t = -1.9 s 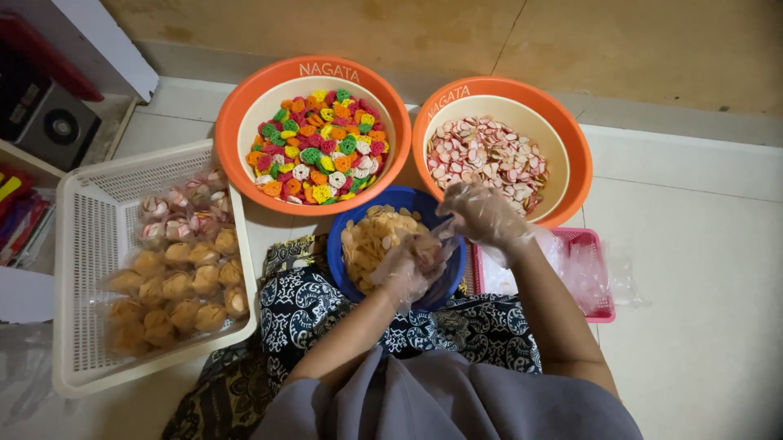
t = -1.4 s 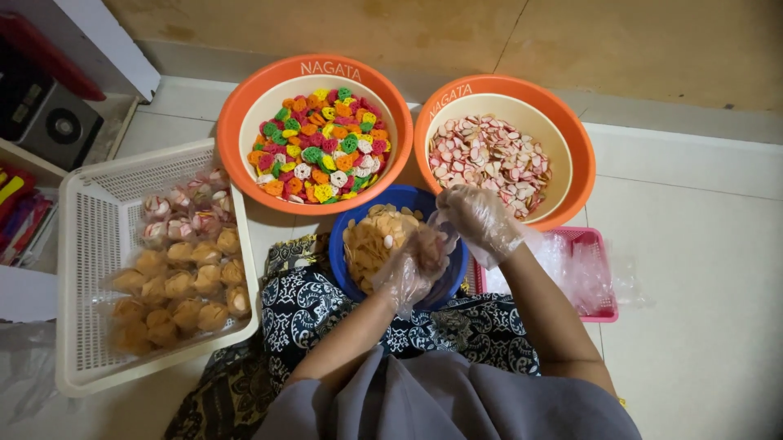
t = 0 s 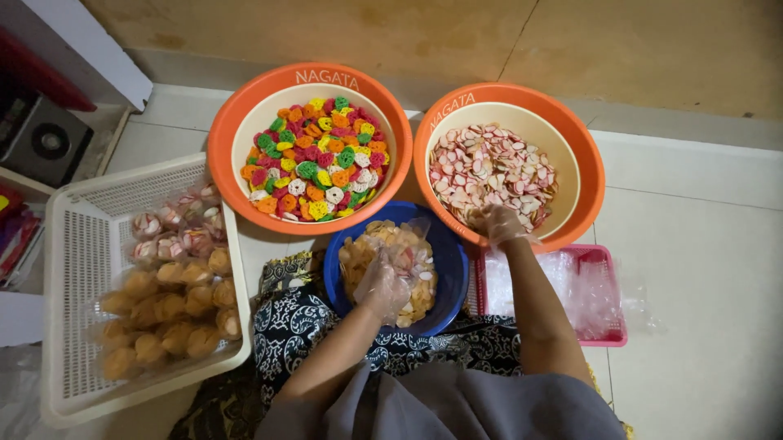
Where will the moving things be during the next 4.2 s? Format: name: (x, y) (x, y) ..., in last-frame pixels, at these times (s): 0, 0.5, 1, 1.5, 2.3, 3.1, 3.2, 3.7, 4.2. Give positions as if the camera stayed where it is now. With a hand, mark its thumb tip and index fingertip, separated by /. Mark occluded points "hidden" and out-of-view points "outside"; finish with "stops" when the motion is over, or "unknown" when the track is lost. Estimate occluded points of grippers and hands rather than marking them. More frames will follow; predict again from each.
left hand: (393, 245)/(406, 255) (408, 283)/(405, 279) (394, 259)/(399, 260) (391, 247)/(410, 257) (417, 278)/(396, 260) (395, 247)/(413, 261) (392, 249)/(407, 263) (392, 243)/(392, 253) (398, 248)/(397, 253)
right hand: (478, 216)/(482, 209) (482, 204)/(484, 200) (440, 250)/(435, 240) (427, 243)/(423, 231) (445, 356)/(442, 351) (428, 237)/(422, 230) (438, 230)/(434, 219) (464, 226)/(475, 225) (486, 234)/(485, 235)

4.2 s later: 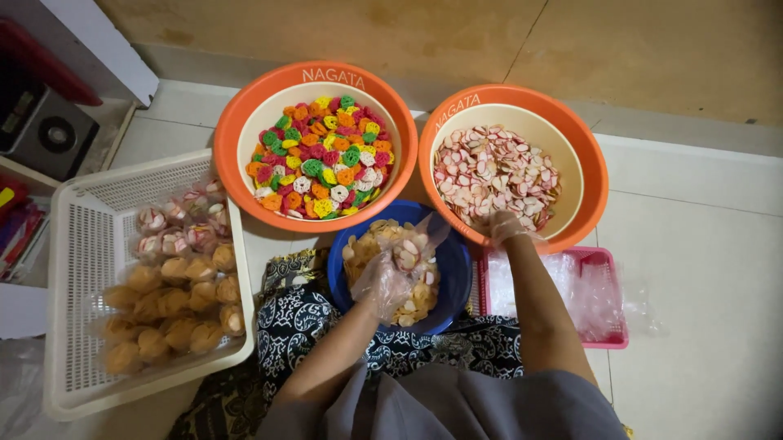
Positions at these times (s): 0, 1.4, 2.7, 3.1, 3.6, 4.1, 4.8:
left hand: (403, 247)/(402, 252) (415, 239)/(418, 260) (416, 241)/(413, 249) (392, 236)/(400, 246) (398, 236)/(406, 245) (397, 236)/(414, 251) (412, 246)/(412, 265)
right hand: (490, 235)/(488, 236) (447, 239)/(438, 227) (491, 224)/(486, 226) (455, 225)/(463, 220) (486, 208)/(482, 201) (432, 245)/(424, 244) (438, 229)/(423, 217)

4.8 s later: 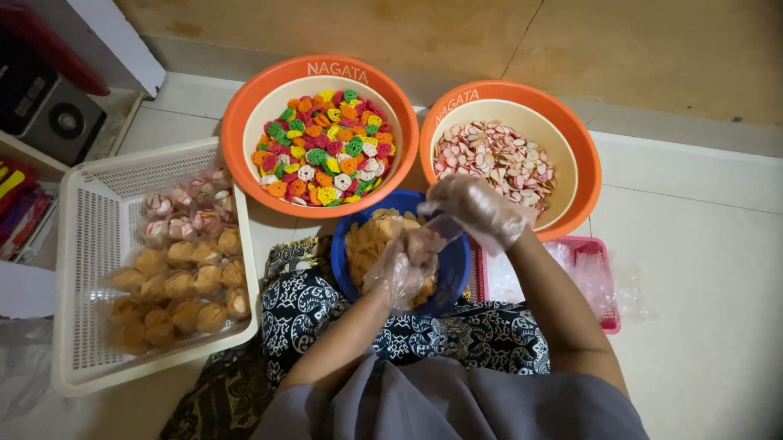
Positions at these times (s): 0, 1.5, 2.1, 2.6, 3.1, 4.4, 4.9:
small stack of red-edged white crackers: hidden hidden hidden hidden hidden (497, 182) (454, 216)
left hand: (414, 229)/(414, 248) (409, 233)/(403, 255) (402, 218)/(406, 258) (403, 223)/(414, 249) (398, 224)/(418, 236) (402, 222)/(414, 240) (402, 231)/(410, 242)
right hand: (440, 212)/(425, 201) (492, 188)/(497, 177) (438, 231)/(435, 225) (432, 234)/(421, 215) (475, 173)/(489, 167) (494, 197)/(493, 187) (448, 234)/(436, 215)

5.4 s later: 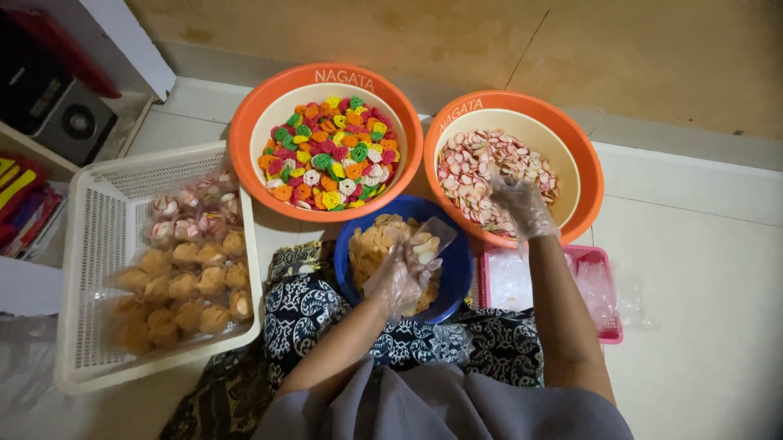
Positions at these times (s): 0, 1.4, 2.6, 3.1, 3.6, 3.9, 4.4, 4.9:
right hand: (483, 181)/(484, 183) (504, 194)/(497, 198) (492, 201)/(493, 200) (458, 226)/(465, 225) (496, 203)/(488, 189) (462, 216)/(447, 203) (425, 241)/(404, 231) (481, 191)/(485, 191)

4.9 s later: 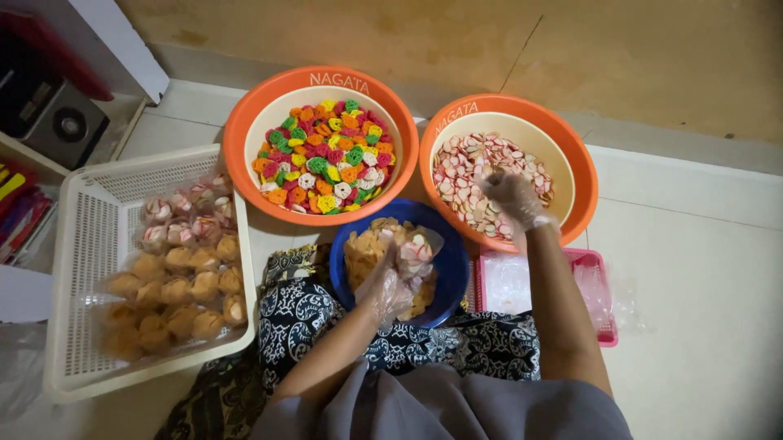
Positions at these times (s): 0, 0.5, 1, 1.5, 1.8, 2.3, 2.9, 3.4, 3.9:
small clear plastic bag of red-edged crackers: (416, 253) (408, 251) (412, 248) (419, 259) (417, 257) (411, 255) (406, 261) (376, 259) (346, 259)
left hand: (392, 236)/(413, 251) (389, 240)/(403, 253) (392, 236)/(401, 256) (400, 239)/(411, 256) (394, 242)/(423, 246) (376, 244)/(402, 255) (383, 238)/(404, 251) (359, 238)/(368, 263) (317, 266)/(323, 233)
right hand: (479, 193)/(483, 193) (462, 221)/(460, 223) (495, 212)/(492, 212) (432, 233)/(428, 229) (426, 248)/(424, 237) (433, 247)/(420, 233) (415, 258)/(412, 235) (389, 256)/(381, 248) (379, 234)/(383, 242)

